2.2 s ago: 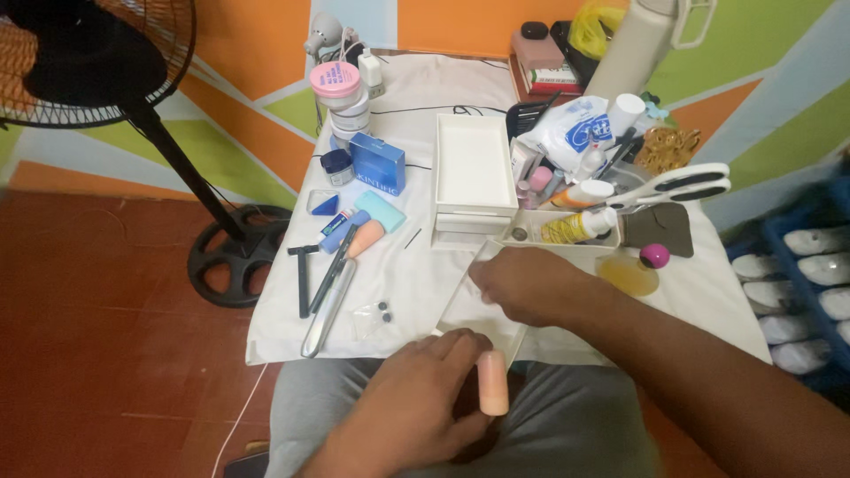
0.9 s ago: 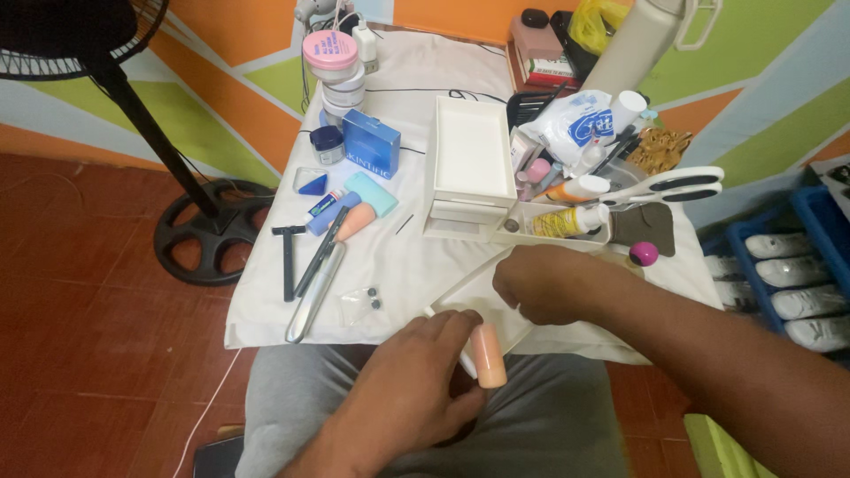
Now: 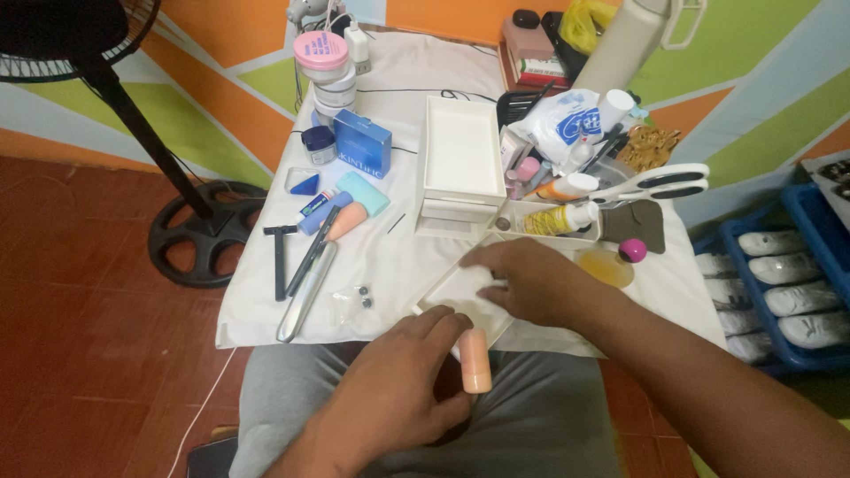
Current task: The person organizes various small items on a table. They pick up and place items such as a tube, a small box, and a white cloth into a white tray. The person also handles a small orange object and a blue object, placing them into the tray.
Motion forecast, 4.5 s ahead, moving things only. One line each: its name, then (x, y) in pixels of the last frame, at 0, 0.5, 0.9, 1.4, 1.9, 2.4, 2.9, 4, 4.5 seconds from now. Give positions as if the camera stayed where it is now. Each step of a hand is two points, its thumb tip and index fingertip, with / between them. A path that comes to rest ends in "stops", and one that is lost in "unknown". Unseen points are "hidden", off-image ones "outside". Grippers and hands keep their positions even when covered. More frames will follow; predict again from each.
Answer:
white rectangular tray: (471, 293) (472, 293) (477, 294) (476, 291) (473, 292) (500, 286) (500, 297) (472, 295) (496, 287)
small white cloth wad: (478, 279) (482, 286) (491, 272) (485, 284) (481, 279) (540, 238) (525, 268) (496, 275) hidden
peach cosmetic tube: (474, 360) (475, 359) (477, 357) (477, 354) (474, 353) (466, 333) (468, 299) (448, 344) (461, 336)
left hand: (469, 394)/(469, 328) (469, 393)/(469, 331) (475, 392)/(471, 331) (475, 389)/(472, 324) (474, 386)/(469, 321) (468, 375)/(460, 293) (463, 334)/(478, 262) (438, 388)/(448, 311) (452, 378)/(462, 296)
right hand: (483, 294)/(480, 275) (480, 295)/(478, 292) (494, 275)/(491, 272) (486, 299)/(480, 288) (479, 294)/(477, 284) (530, 245)/(536, 233) (516, 278)/(516, 264) (483, 290)/(487, 284) (513, 349)/(515, 334)

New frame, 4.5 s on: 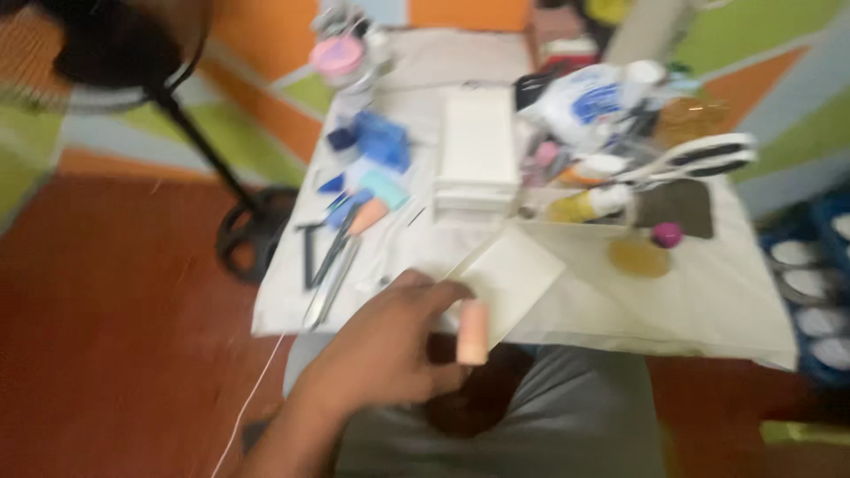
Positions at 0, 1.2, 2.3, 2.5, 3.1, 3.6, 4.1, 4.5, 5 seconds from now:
peach cosmetic tube: (473, 332) (517, 279) (522, 272) stops
peach cosmetic tube: (368, 215) (368, 215) hidden hidden (485, 262) (492, 270) (502, 260) stops
left hand: (459, 374)/(470, 292) (491, 288)/(503, 272) (381, 224)/(381, 208) (395, 210)/(398, 182) (483, 265)/(480, 242) (475, 283)/(470, 270) (496, 281)/(506, 243) (486, 275)/(484, 266) (431, 224)/(424, 198)
right hand: (514, 345)/(513, 329) (532, 307)/(533, 285) (538, 307)/(537, 285) stops

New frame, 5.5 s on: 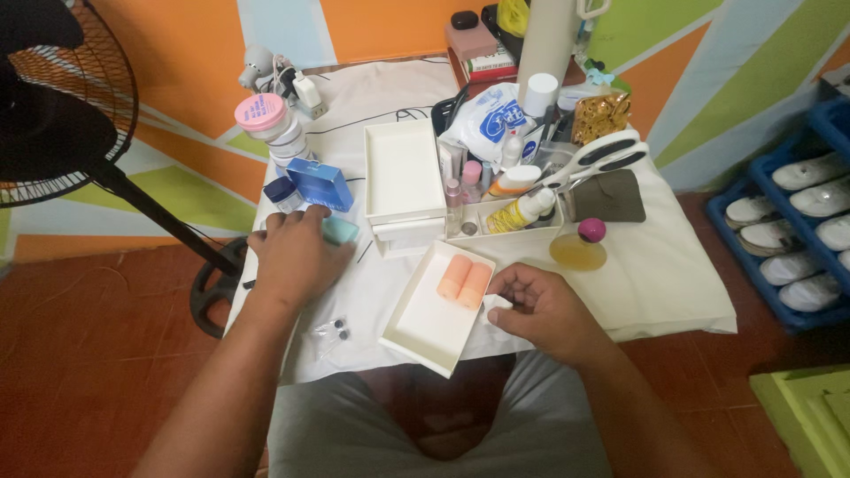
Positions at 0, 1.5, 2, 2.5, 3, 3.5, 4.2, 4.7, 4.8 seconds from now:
teal flat case: (339, 230) (303, 233) (342, 264) (371, 288) (409, 302) (417, 294) (422, 289) (430, 272) (430, 271)
left hand: (350, 249)/(323, 217) (309, 254)/(300, 228) (345, 284)/(340, 254) (370, 314)/(368, 275) (400, 331)/(408, 292) (413, 320)/(409, 281) (411, 328)/(422, 276) (421, 302)/(426, 266) (425, 304)/(422, 281)

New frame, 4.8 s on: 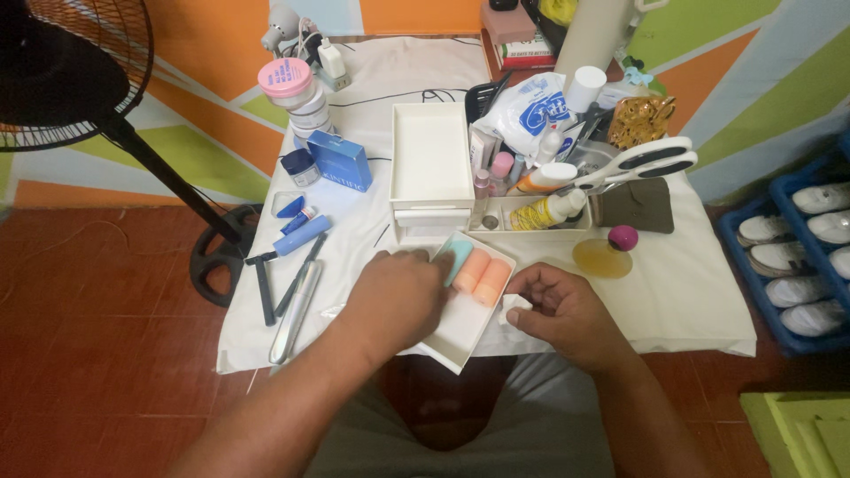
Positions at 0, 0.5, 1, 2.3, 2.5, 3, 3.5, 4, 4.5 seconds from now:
white rectangular tray: (460, 300) (460, 300) (460, 300) (445, 312) (447, 309) (446, 307) (452, 309) (446, 312) (445, 310)
small white cloth wad: (514, 305) (516, 306) (515, 306) (504, 322) (503, 316) (502, 311) stops
teal flat case: (454, 259) (440, 277) (428, 311) (429, 314) (429, 314) (442, 312) (460, 333) stops
left hand: (446, 293)/(443, 269) (431, 303)/(414, 295) (413, 314)/(432, 258) (436, 353)/(418, 283) (444, 352)/(420, 269) (448, 336)/(417, 310) (456, 360)/(442, 330) (310, 248)/(300, 233) (320, 241)/(304, 227)
right hand: (512, 319)/(509, 294) (513, 319)/(509, 295) (514, 319)/(510, 295) (493, 330)/(477, 303) (490, 323)/(483, 305) (490, 318)/(484, 300) (493, 320)/(486, 290) stops

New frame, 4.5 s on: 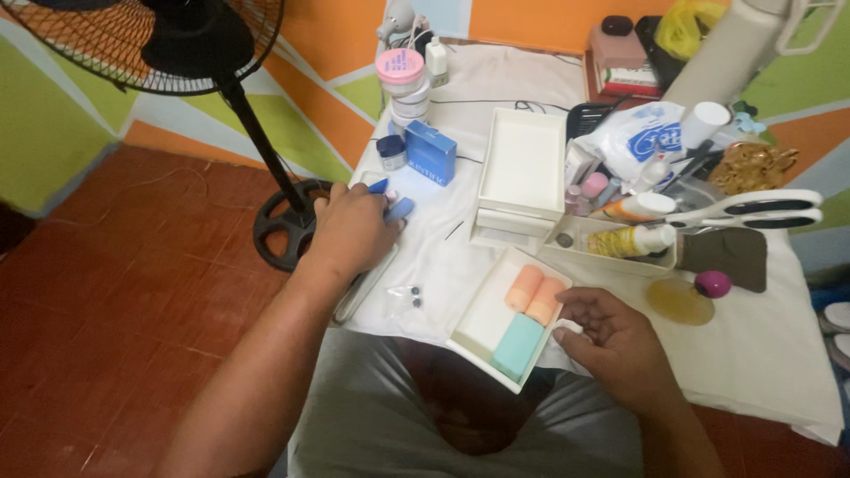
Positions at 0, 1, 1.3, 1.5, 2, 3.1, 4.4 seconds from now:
blue cosmetic tube: (396, 212) (510, 297) (521, 289) (523, 296) (502, 267) (514, 277) (514, 277)
small blue and white inhaler stick: (374, 204) (374, 204) (374, 204) (374, 204) (374, 204) hidden (519, 331)
left hand: (400, 227)/(386, 210) (513, 311)/(506, 281) (514, 310)/(532, 269) (511, 312)/(537, 275) (496, 317)/(505, 287) (413, 225)/(416, 199) (503, 341)/(509, 328)

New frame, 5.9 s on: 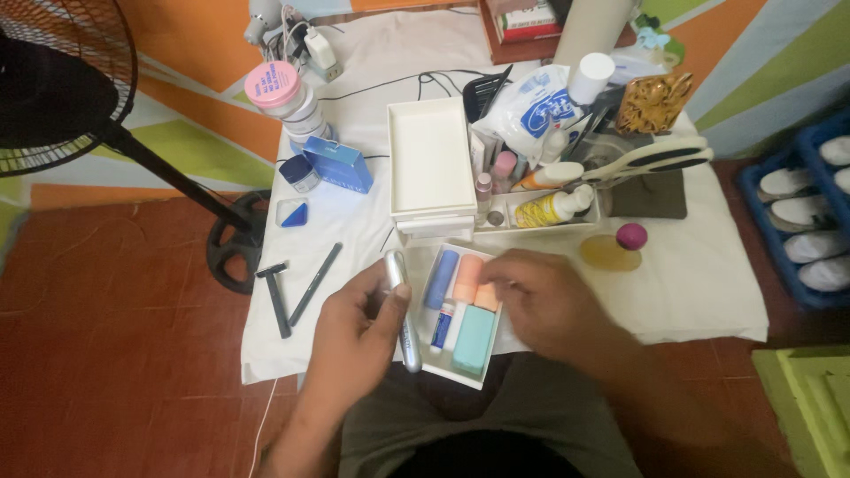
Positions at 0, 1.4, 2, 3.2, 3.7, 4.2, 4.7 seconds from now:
blue cosmetic tube: (441, 279) (448, 274) hidden (468, 363) (501, 362) (536, 325) (493, 275)
small blue and white inhaler stick: (441, 327) (441, 327) (441, 327) (416, 318) (434, 324) stops
long silver tube: (402, 311) (404, 302) (400, 298) (386, 321) (422, 274) (424, 283) (422, 289)
left hand: (404, 290)/(409, 267) (403, 277)/(411, 253) (400, 270)/(415, 268) (393, 289)/(408, 285) (436, 268)/(426, 233) (420, 289)/(414, 251) (432, 347)/(431, 312)
right hand: (506, 286)/(486, 276) (458, 295)/(445, 268) (463, 326)/(436, 303) (446, 332)/(429, 317) (479, 334)/(438, 312) (527, 304)/(523, 299) (485, 293)/(485, 271)

